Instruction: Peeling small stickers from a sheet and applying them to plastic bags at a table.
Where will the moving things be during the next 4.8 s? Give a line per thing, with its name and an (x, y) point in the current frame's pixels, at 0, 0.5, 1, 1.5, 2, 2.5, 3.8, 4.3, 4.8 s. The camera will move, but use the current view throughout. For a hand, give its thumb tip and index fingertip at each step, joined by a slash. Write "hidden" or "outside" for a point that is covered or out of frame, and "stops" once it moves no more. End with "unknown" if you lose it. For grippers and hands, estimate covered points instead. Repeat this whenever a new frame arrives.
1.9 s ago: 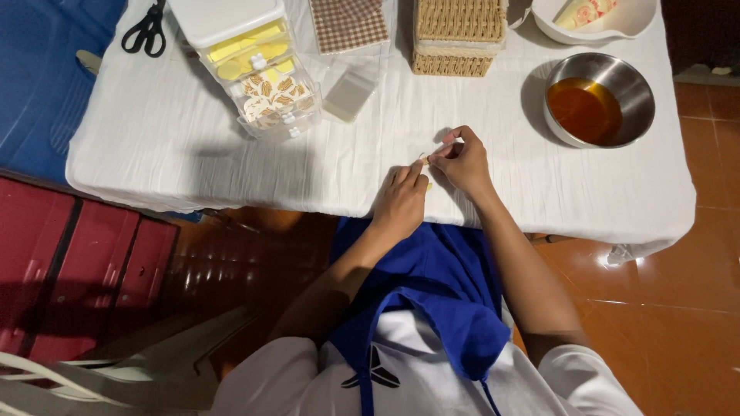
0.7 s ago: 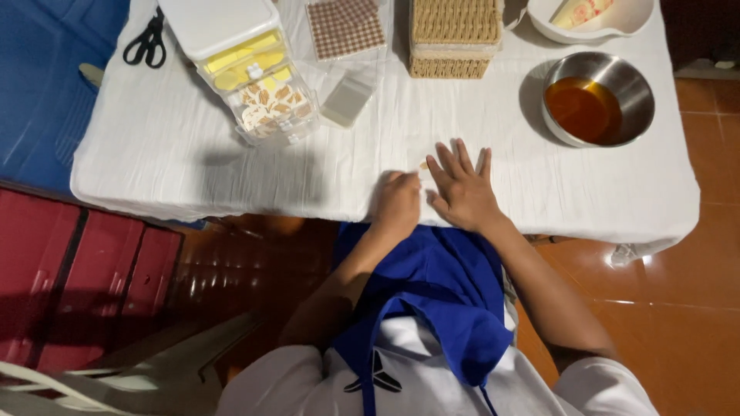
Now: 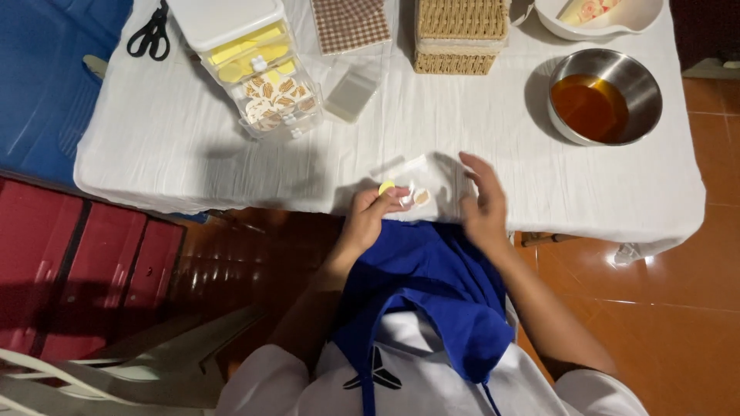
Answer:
small clear plastic bag: (410, 185) (399, 192) (386, 182) (324, 152) (278, 132) hidden hidden hidden hidden
round white and brown sticker: (421, 198) (413, 192) (397, 182) (329, 152) hidden hidden hidden hidden hidden
round yellow sticker backing: (386, 187) (378, 188) (368, 187) (299, 168) (244, 140) (246, 168) hidden hidden hidden
small clear plastic bag: hidden hidden hidden hidden hidden hidden (340, 93) (349, 88) (389, 173)
left hand: (392, 188)/(406, 191) (385, 188)/(406, 187) (376, 186)/(392, 187) (306, 164)/(324, 160) (250, 130)/(277, 127) (254, 165)/(249, 153) (230, 69)/(224, 70) (292, 122)/(295, 134) (384, 167)/(380, 151)
right hand: (467, 203)/(463, 158) (407, 184)/(413, 175) (393, 180)/(406, 150) (379, 164)/(388, 134) (381, 171)/(380, 140) (356, 137)/(351, 128) (351, 96)/(352, 93) (372, 83)/(368, 79) (423, 180)/(412, 162)

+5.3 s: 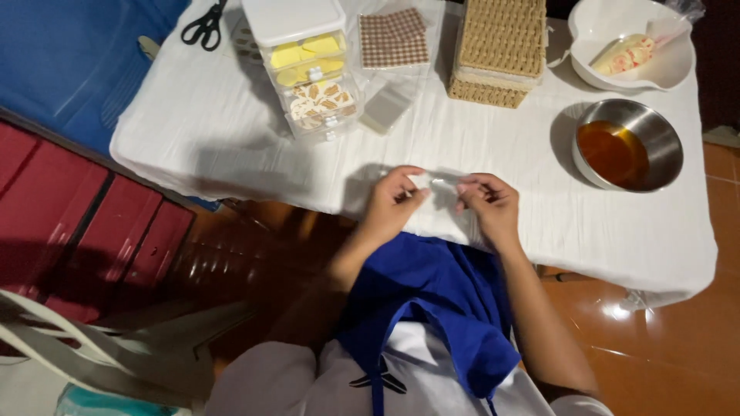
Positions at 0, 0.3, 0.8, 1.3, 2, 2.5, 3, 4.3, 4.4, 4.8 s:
small clear plastic bag: (441, 191) (451, 184) (456, 182) stops
round white and brown sticker: hidden hidden hidden hidden hidden (322, 78) (434, 164) (453, 193) stops
left hand: (426, 190)/(422, 171) (317, 108)/(325, 100) (320, 102)/(313, 110) (323, 107)/(333, 92) (321, 104)/(331, 105) (321, 84)/(331, 75) (429, 165)/(429, 163) (456, 192)/(462, 197) stops
right hand: (459, 190)/(462, 178) (464, 179)/(465, 169) (461, 172)/(457, 173) (451, 173)/(451, 169) (448, 174)/(454, 168) (450, 172)/(478, 139) (455, 173)/(461, 166) (460, 194)/(463, 194) (461, 195)/(464, 195) (464, 197)/(465, 200)

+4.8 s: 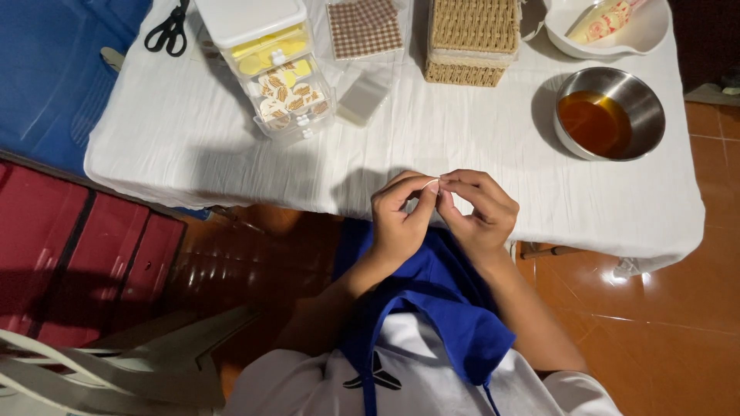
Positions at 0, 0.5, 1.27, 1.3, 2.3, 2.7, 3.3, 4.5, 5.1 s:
round white and brown sticker: (434, 183) (433, 200) (433, 207) (433, 206) (437, 184) (443, 184) stops
round yellow sticker backing: hidden hidden hidden hidden hidden hidden hidden (432, 171) (369, 148)
left hand: (432, 181)/(440, 185) (442, 194)/(442, 208) (441, 204)/(440, 219) (441, 204)/(440, 219) (434, 183)/(422, 180) (441, 186)/(441, 183) (435, 185)/(440, 184) (434, 181)/(436, 178) (368, 158)/(370, 154)
right hand: (441, 183)/(442, 186) (444, 200)/(445, 200) (444, 215)/(444, 212) (444, 215)/(444, 212) (452, 193)/(446, 192) (443, 193)/(442, 190) (443, 190)/(441, 190) (442, 184)/(437, 179) (446, 181)/(445, 172)

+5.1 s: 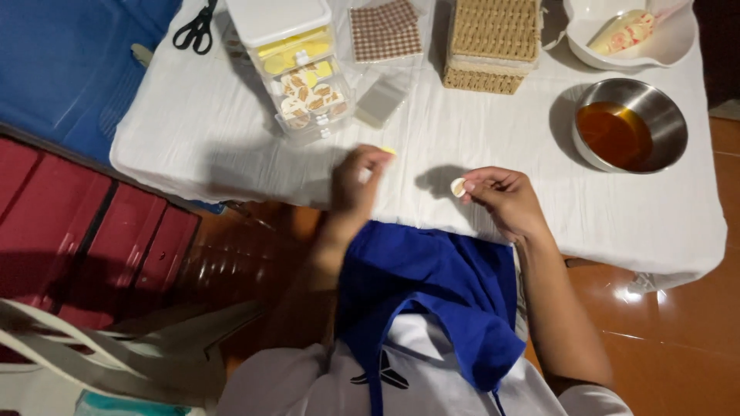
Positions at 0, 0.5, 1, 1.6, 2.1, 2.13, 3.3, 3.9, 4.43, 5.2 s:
round white and brown sticker: (459, 187) (471, 167) (460, 163) (461, 159) (447, 169) (447, 168) (444, 168) (449, 173) (447, 195) (444, 195)
left hand: (386, 161)/(388, 156) (254, 55)/(274, 47) (266, 68)/(270, 60) (449, 223)/(442, 191) (454, 218)/(442, 187) (454, 217)/(442, 187) (461, 216)/(444, 189) (456, 222)/(447, 193) (442, 187)/(440, 172) (435, 194)/(434, 172)
right hand: (462, 186)/(461, 178) (481, 165)/(481, 165) (466, 164)/(468, 160) (466, 160)/(469, 154) (454, 170)/(458, 156) (455, 170)/(458, 156) (457, 188)/(443, 171) (448, 173)/(460, 157) (450, 191)/(457, 175) (451, 187)/(458, 171)

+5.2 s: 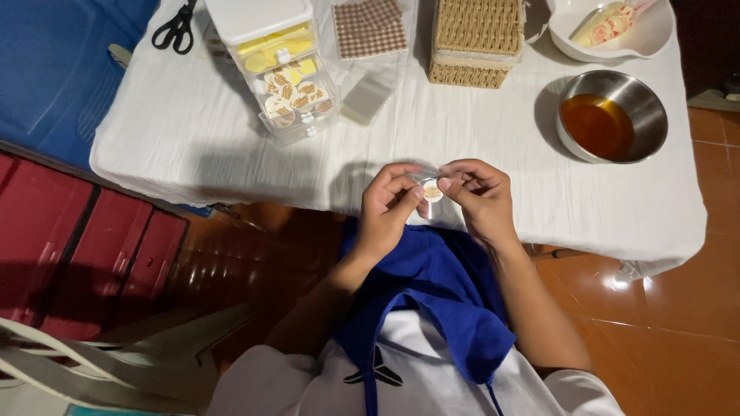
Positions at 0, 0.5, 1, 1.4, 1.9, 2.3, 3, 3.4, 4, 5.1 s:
small clear plastic bag: (429, 183) (425, 171) (383, 172) (302, 136) hidden hidden hidden hidden hidden hidden
round white and brown sticker: (432, 191) (426, 185) (383, 185) hidden hidden hidden hidden hidden hidden hidden
small clear plastic bag: hidden hidden hidden hidden hidden (367, 95) (360, 99) (361, 99) (393, 155) (429, 169)
left hand: (423, 189)/(421, 168) (413, 207)/(428, 190) (374, 199)/(380, 199) (304, 150)/(309, 146) (296, 129)/(292, 150) (304, 160)/(304, 145) (356, 176)/(361, 153) (373, 152)/(371, 124) (388, 148)/(386, 133) (298, 100)/(303, 98)
right hand: (439, 182)/(446, 166) (432, 180)/(439, 159) (403, 164)/(414, 138) (406, 142)/(402, 133) (358, 134)/(362, 109) (361, 126)/(357, 114) (374, 105)/(371, 104) (375, 93)/(372, 95) (400, 159)/(392, 155) (439, 162)/(445, 155)

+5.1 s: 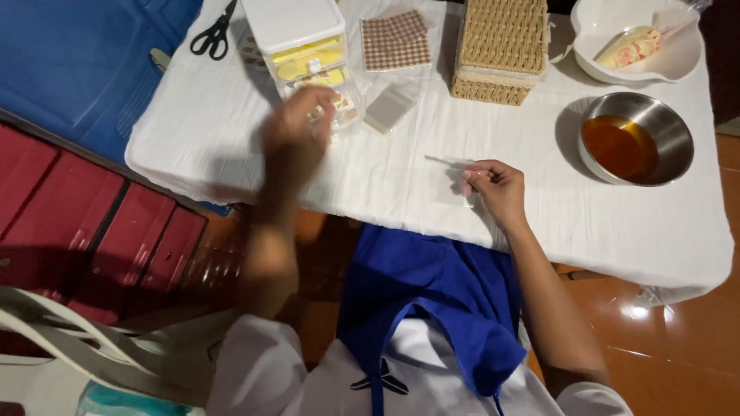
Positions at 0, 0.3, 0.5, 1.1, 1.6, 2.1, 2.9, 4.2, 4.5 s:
round white and brown sticker: hidden hidden hidden hidden (316, 81) (425, 191) (452, 207) (453, 227) (454, 228)
left hand: (330, 105)/(336, 104) (313, 96)/(324, 105) (321, 111)/(323, 103) (312, 100)/(327, 110) (302, 86)/(320, 76) (417, 185)/(425, 180) (448, 203)/(455, 207) (455, 216)/(468, 214) (455, 218)/(468, 215)
right hand: (461, 173)/(466, 167) (459, 167)/(458, 165) (451, 170)/(453, 165) (446, 174)/(451, 165) (447, 174)/(454, 165) (445, 192)/(451, 176) (455, 206)/(458, 203) (461, 230)/(458, 225) (461, 230)/(458, 225)

